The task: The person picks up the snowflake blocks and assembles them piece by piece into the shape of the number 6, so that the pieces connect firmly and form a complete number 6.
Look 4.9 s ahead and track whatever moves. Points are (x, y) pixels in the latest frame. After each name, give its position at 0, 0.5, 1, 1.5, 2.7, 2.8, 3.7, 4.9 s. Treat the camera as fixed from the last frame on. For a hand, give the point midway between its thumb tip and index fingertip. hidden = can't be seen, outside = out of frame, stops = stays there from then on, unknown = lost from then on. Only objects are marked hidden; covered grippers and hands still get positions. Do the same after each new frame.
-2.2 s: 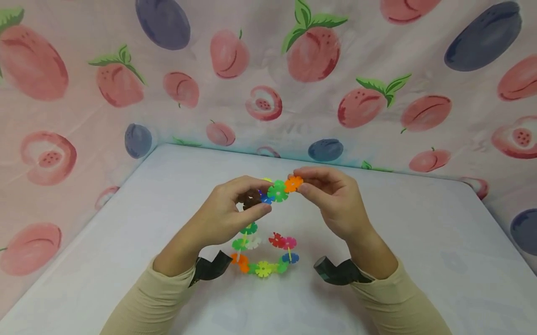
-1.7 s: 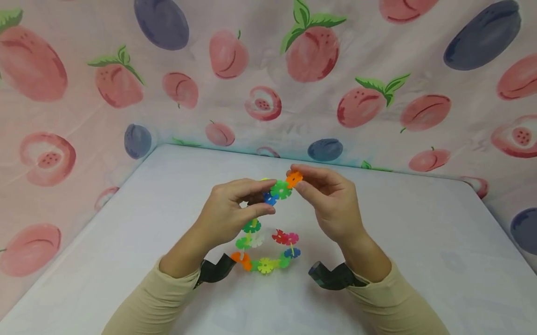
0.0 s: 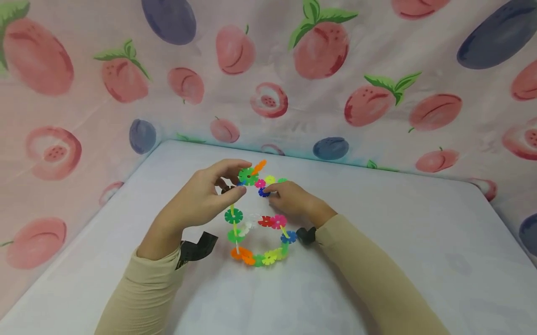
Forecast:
orange snowflake block: (259, 167) (261, 169) (263, 173) (274, 188) (274, 192) (274, 193) (247, 173) (240, 171)
dark blue snowflake block: (263, 192) (275, 201) (283, 191) (298, 185) (289, 188) (287, 189) (257, 166) (249, 162)
light green snowflake block: (283, 181) (283, 181) (283, 181) (283, 181) (283, 181) (283, 181) (283, 181) (289, 193)
left hand: (250, 179) (251, 180) (256, 181) (266, 190) (267, 192) (267, 192) (253, 169) (248, 165)
right hand: (267, 197) (273, 203) (284, 192) (302, 186) (293, 187) (291, 187) (287, 178) (287, 195)

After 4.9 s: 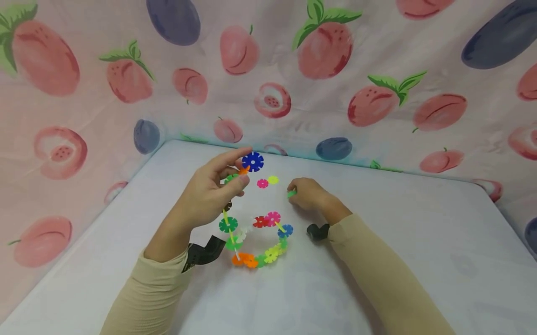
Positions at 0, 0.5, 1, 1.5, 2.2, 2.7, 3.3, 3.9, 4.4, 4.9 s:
multicolored snowflake block assembly: (248, 225) (253, 230) (257, 237) (257, 238) (258, 237) (258, 237) (256, 226) stops
orange snowflake block: (244, 171) (251, 178) (263, 188) (263, 188) (265, 190) (265, 189) (249, 170) (242, 163) stops
dark blue snowflake block: (253, 162) (261, 170) (273, 178) (274, 180) (277, 182) (277, 180) (255, 160) (245, 153) (244, 154) (247, 157)
light green snowflake block: (292, 194) (303, 173) (297, 183) (301, 184) (305, 186) (306, 184) (279, 155) (268, 147) (264, 149) (269, 156)
left hand: (252, 165) (260, 172) (270, 183) (272, 183) (273, 187) (272, 183) (254, 160) (246, 154) (240, 160) (243, 161)
right hand: (290, 195) (299, 176) (294, 182) (300, 185) (300, 185) (295, 183) (275, 217) (276, 223) stops

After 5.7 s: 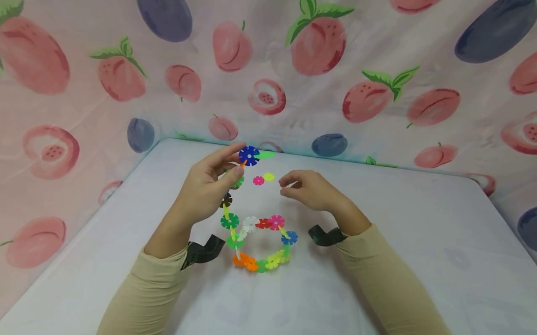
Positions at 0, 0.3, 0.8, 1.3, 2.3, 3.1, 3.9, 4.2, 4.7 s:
dark blue snowflake block: (249, 156) (250, 158) (249, 157) (248, 157) (256, 165) (260, 176) (251, 174) (246, 168) (245, 166)
light green snowflake block: (265, 155) (266, 158) (266, 157) (265, 156) (272, 165) (279, 176) (268, 175) (262, 168) (260, 166)
yellow snowflake block: (268, 177) (268, 177) (278, 187) (279, 190) (299, 172) (294, 175) (283, 173) (276, 168) (274, 165)
left hand: (245, 158) (246, 159) (245, 159) (244, 157) (252, 166) (260, 175) (248, 173) (244, 167) (242, 166)
right hand: (280, 189) (271, 182) (280, 189) (281, 192) (306, 175) (302, 174) (294, 173) (271, 183) (261, 191)

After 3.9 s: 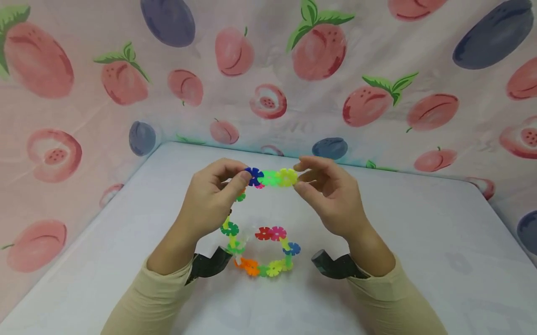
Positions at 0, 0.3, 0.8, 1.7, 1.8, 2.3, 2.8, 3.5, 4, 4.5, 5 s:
light green snowflake block: (270, 178) (264, 171) (262, 169) (264, 171) (264, 172) (264, 172) (266, 175) (268, 178) stops
yellow snowflake block: (287, 177) (280, 171) (277, 168) (279, 171) (278, 171) (279, 172) (281, 176) (283, 178) stops
pink snowflake block: (260, 186) (260, 186) (260, 186) (268, 200) (272, 200) (296, 176) (298, 180) (301, 181) (303, 182) (301, 184) (303, 186)
right hand: (296, 176) (272, 186) (262, 194) (269, 202) (272, 199) (300, 181) (300, 188) stops

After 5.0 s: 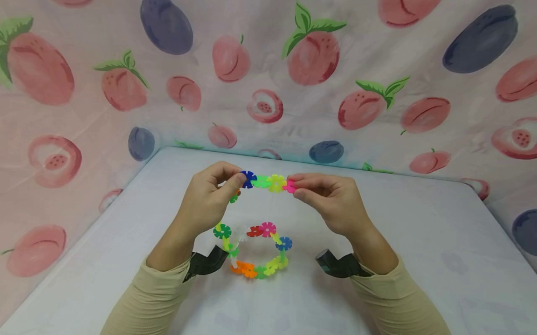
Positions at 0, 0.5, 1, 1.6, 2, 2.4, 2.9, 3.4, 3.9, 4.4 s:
multicolored snowflake block assembly: (245, 233) (245, 233) (253, 234) (273, 235) (278, 238) (283, 245) (284, 247) (288, 254) stops
orange snowflake block: hidden hidden hidden (281, 186) (288, 192) (294, 206) (293, 206) (289, 209) stops
dark blue snowflake block: (248, 180) (249, 181) (258, 179) (291, 178) (296, 187) (301, 202) (300, 202) (294, 205) stops
light green snowflake block: (263, 181) (264, 183) (270, 180) (301, 181) (306, 189) (310, 202) (309, 204) (303, 204) stops
yellow snowflake block: (277, 183) (278, 182) (285, 179) (311, 183) (315, 190) (319, 204) (316, 206) (312, 206) stops
pink snowflake block: (290, 186) (290, 183) (297, 180) (321, 185) (325, 191) (329, 204) (327, 207) (321, 206) stops
left hand: (246, 178) (247, 179) (257, 178) (290, 175) (294, 184) (291, 197) (272, 222) (270, 231) (271, 228) (269, 200)
right hand: (295, 190) (295, 189) (301, 182) (323, 187) (326, 191) (329, 201) (331, 208) (325, 206) (326, 204) (333, 202)

